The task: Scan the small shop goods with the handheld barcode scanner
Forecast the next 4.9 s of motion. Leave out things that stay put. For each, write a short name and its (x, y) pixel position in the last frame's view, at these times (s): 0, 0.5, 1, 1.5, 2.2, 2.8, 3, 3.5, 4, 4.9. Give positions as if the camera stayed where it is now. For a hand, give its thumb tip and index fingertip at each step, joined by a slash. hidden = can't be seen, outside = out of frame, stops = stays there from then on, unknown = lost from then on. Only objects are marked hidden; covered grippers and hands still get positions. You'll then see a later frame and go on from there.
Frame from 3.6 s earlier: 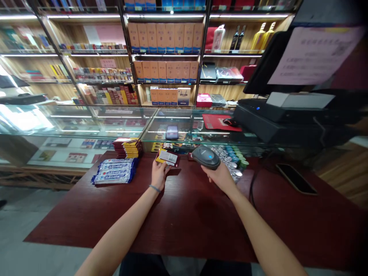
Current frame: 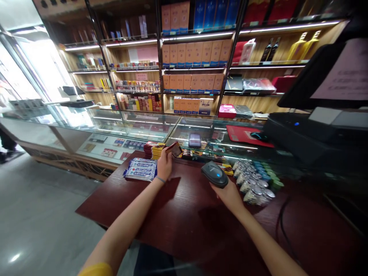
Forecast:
black handheld barcode scanner: (215, 175) (215, 177) (210, 182) (220, 174) (269, 164) (280, 164) (277, 164) (242, 160) (221, 157) (211, 165)
flat red and yellow packet: (174, 150) (188, 163) (187, 163) (188, 163) (221, 163) (227, 165) (224, 165) stops
flat red and yellow packet: hidden hidden hidden hidden hidden hidden hidden (161, 145) (160, 145) (180, 156)
left hand: (170, 153)/(170, 149) (186, 165)/(183, 165) (185, 165)/(183, 164) (188, 166)/(184, 164) (219, 168)/(220, 167) (225, 172)/(229, 172) (225, 173)/(229, 171) (194, 158)/(197, 151) (165, 151)/(162, 143) (174, 155)/(174, 153)
right hand: (211, 183)/(212, 176) (213, 185)/(215, 175) (212, 191)/(214, 181) (218, 183)/(221, 172) (258, 170)/(263, 170) (268, 169)/(272, 173) (264, 170)/(268, 173) (235, 166)/(238, 162) (216, 164)/(219, 157) (209, 172)/(210, 163)

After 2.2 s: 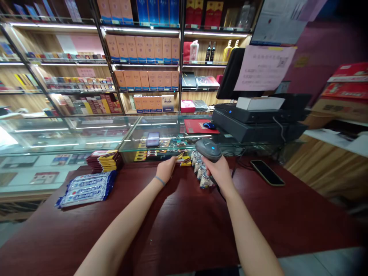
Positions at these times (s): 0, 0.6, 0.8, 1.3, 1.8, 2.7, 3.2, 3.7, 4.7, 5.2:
black handheld barcode scanner: (209, 150) (216, 148) (214, 149) (189, 151) (172, 153) (165, 162) (159, 172) (163, 166) (212, 137) (217, 135)
flat red and yellow packet: hidden hidden hidden (106, 154) (108, 153) (133, 161) (138, 166) (140, 166) (184, 157) (184, 157)
left hand: (176, 163)/(177, 161) (184, 165)/(187, 164) (184, 166)/(187, 162) (149, 159)/(152, 152) (117, 159)/(112, 150) (126, 162)/(127, 159) (131, 168)/(131, 168) (135, 168)/(133, 168) (184, 162)/(186, 160) (187, 164)/(191, 160)
right hand: (201, 158)/(205, 157) (208, 155)/(212, 158) (206, 156)/(210, 158) (183, 159)/(187, 154) (168, 161)/(171, 153) (163, 171)/(164, 161) (161, 181)/(162, 171) (165, 175)/(166, 165) (207, 146)/(211, 144) (210, 144)/(215, 144)

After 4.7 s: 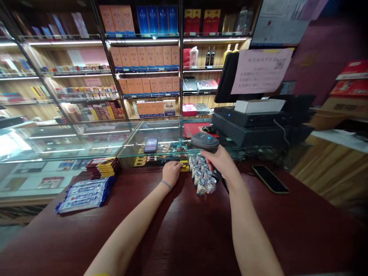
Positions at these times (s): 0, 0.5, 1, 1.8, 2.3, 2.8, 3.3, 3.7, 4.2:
black handheld barcode scanner: (205, 143) (210, 140) (195, 144) (150, 173) (154, 172) (154, 176) (154, 179) (155, 175) (176, 153)
flat red and yellow packet: hidden hidden (105, 161) (105, 161) (105, 163) (132, 169) (131, 171) (131, 171) (146, 165)
left hand: (181, 167)/(184, 165) (184, 169)/(189, 165) (165, 164)/(167, 155) (110, 168)/(110, 158) (102, 170)/(108, 162) (131, 171)/(130, 170) (130, 174)/(128, 173) (131, 173)/(129, 172) (145, 167)/(144, 166)
right hand: (199, 152)/(204, 150) (203, 150)/(208, 150) (188, 153)/(194, 155) (146, 185)/(150, 179) (148, 182)/(152, 175) unknown

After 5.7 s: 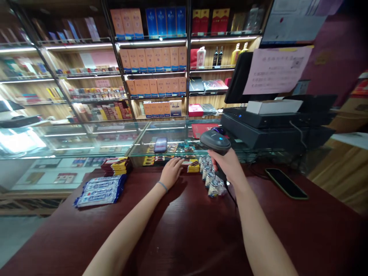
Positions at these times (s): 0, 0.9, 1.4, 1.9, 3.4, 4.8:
black handheld barcode scanner: (215, 142) (164, 173) (169, 169) (171, 167) (203, 148) (220, 141)
flat red and yellow packet: (119, 159) (112, 161) (115, 157) (142, 169) (177, 158) (190, 161)
left hand: (181, 168)/(185, 160) (119, 169)/(124, 160) (122, 163)/(123, 157) (146, 171)/(143, 172) (173, 163)/(175, 158) (179, 164)/(181, 155)
right hand: (206, 150)/(213, 153) (160, 183)/(164, 173) (164, 177)/(168, 167) (168, 177)/(171, 167) (197, 156)/(201, 150) (210, 149)/(217, 151)

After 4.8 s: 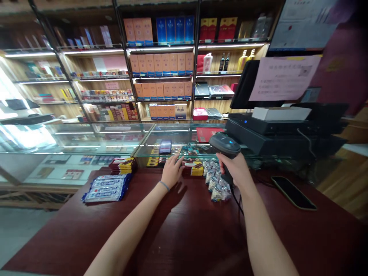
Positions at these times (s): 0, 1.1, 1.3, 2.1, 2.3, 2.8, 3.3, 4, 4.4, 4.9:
black handheld barcode scanner: (225, 146) (166, 176) (167, 174) (169, 177) (170, 178) (176, 168) (197, 160) (238, 144) (238, 144) (217, 148)
flat red and yellow packet: (125, 160) (125, 160) (126, 163) (148, 169) (149, 169) (152, 168) (174, 160) (196, 162) stops
left hand: (183, 166)/(185, 158) (126, 171)/(130, 162) (125, 170)/(130, 164) (146, 173)/(143, 173) (146, 173)/(144, 172) (151, 172)/(147, 171) (173, 167)/(171, 163) (197, 171)/(198, 167) (197, 172)/(200, 166) (162, 165)/(165, 160)
right hand: (215, 153)/(221, 155) (163, 186)/(166, 176) (164, 184)/(167, 176) (168, 186)/(170, 176) (169, 187)/(170, 176) (175, 177)/(177, 167) unknown

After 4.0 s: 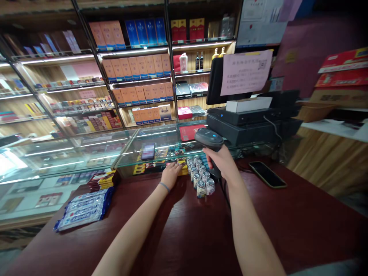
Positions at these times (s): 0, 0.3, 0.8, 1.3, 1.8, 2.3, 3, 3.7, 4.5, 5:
black handheld barcode scanner: (209, 140) (210, 140) (190, 147) (155, 175) (151, 183) (154, 177) (153, 186) (157, 172) (197, 144) (208, 140)
flat red and yellow packet: hidden hidden (104, 176) (104, 176) (104, 178) (117, 180) (128, 183) (130, 182) (172, 164) (180, 161)
left hand: (181, 171)/(180, 167) (181, 172)/(182, 166) (144, 172)/(146, 166) (105, 183)/(109, 173) (106, 186)/(112, 177) (117, 182)/(114, 178) (129, 185)/(125, 187) (133, 184)/(129, 183) (173, 171)/(173, 169) (181, 170)/(183, 165)
right hand: (202, 149)/(208, 149) (203, 149)/(208, 149) (182, 156)/(188, 162) (151, 185)/(154, 176) (149, 194)/(151, 182) (152, 187)/(155, 177) (153, 197)/(153, 186) (157, 183)/(159, 172) (190, 153)/(197, 152) (199, 149)/(206, 149)

